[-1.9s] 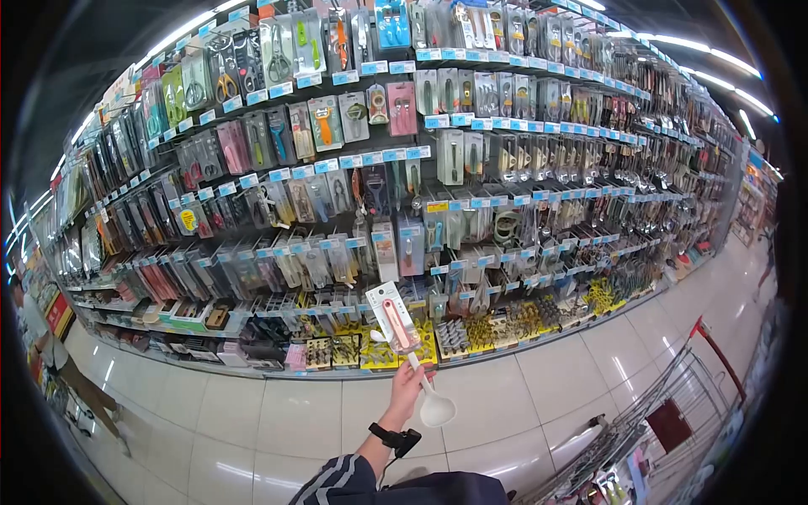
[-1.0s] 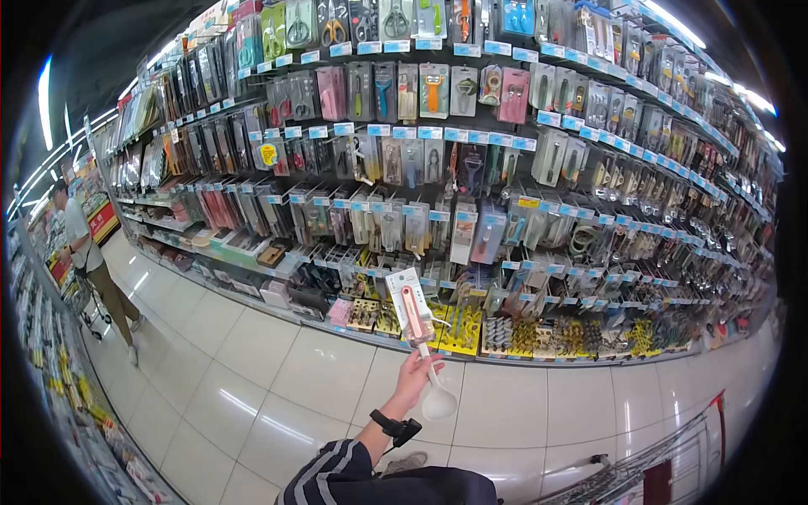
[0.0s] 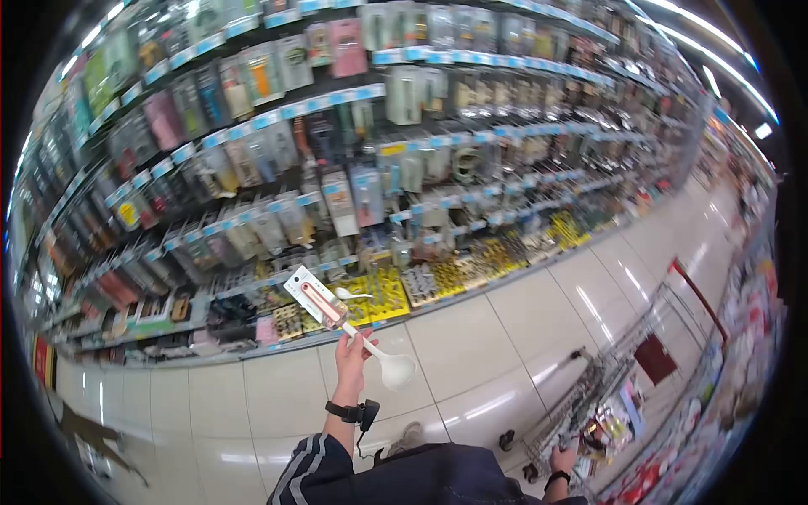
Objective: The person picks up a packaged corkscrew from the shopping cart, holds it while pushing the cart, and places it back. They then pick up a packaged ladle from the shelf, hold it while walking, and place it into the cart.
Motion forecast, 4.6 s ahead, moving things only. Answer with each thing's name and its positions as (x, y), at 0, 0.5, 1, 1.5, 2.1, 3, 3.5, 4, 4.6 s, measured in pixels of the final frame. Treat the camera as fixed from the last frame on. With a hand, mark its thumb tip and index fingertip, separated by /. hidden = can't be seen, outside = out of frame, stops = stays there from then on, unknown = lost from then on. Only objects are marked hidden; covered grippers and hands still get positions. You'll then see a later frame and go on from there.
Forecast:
white ladle with pink handle on packaging card: (348, 328) (526, 341) (579, 297) (599, 238) (614, 231) (660, 213) (668, 188) (676, 171) (677, 152)
metal shopping cart with red trim: (625, 385) (650, 385) (654, 370) (661, 332) (683, 295) (698, 245) (697, 227) (701, 215) (702, 205)
left hand: (358, 334)/(359, 329) (533, 347)/(530, 341) (586, 304)/(581, 301) (606, 243)/(603, 243) (618, 232)/(612, 232) (664, 216)/(661, 216) (672, 191)/(669, 191) (679, 174)/(677, 173) (679, 154)/(676, 153)
right hand: (556, 449)/(563, 450) (563, 478)/(571, 480) (575, 455)/(576, 461) (604, 401)/(605, 407) (650, 343)/(652, 347) (682, 283)/(685, 289) (687, 262)/(690, 268) (691, 239)/(694, 244) (694, 226)/(696, 229)

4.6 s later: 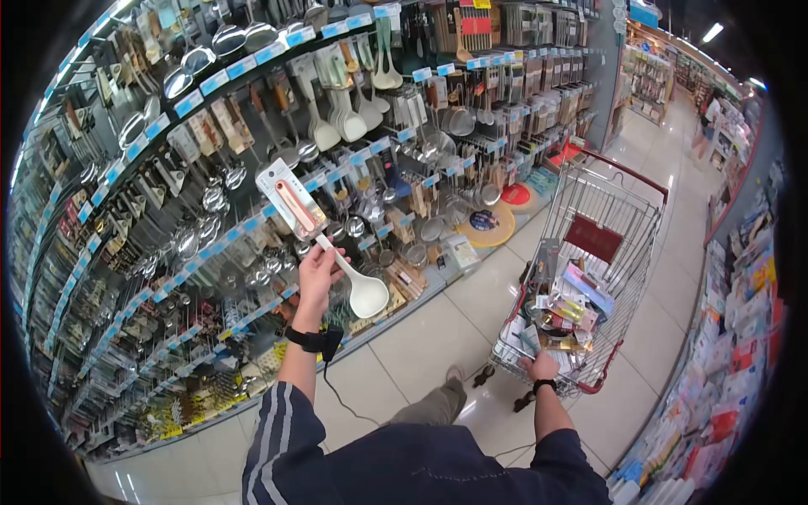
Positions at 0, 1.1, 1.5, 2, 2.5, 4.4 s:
white ladle with pink handle on packaging card: (322, 240) (423, 116) (435, 110) (408, 107) (382, 100) (394, 74)
metal shopping cart with red trim: (578, 278) (593, 213) (599, 196) (594, 200) (593, 193) (594, 180)
left hand: (330, 248)/(333, 239) (430, 122)/(429, 120) (442, 115)/(440, 115) (415, 113)/(413, 111) (390, 106)/(388, 104) (400, 80)/(399, 78)
right hand: (522, 361)/(536, 360) (563, 290)/(573, 291) (571, 271)/(579, 277) (574, 281)/(577, 278) (576, 263)/(584, 261) (578, 244)/(587, 246)

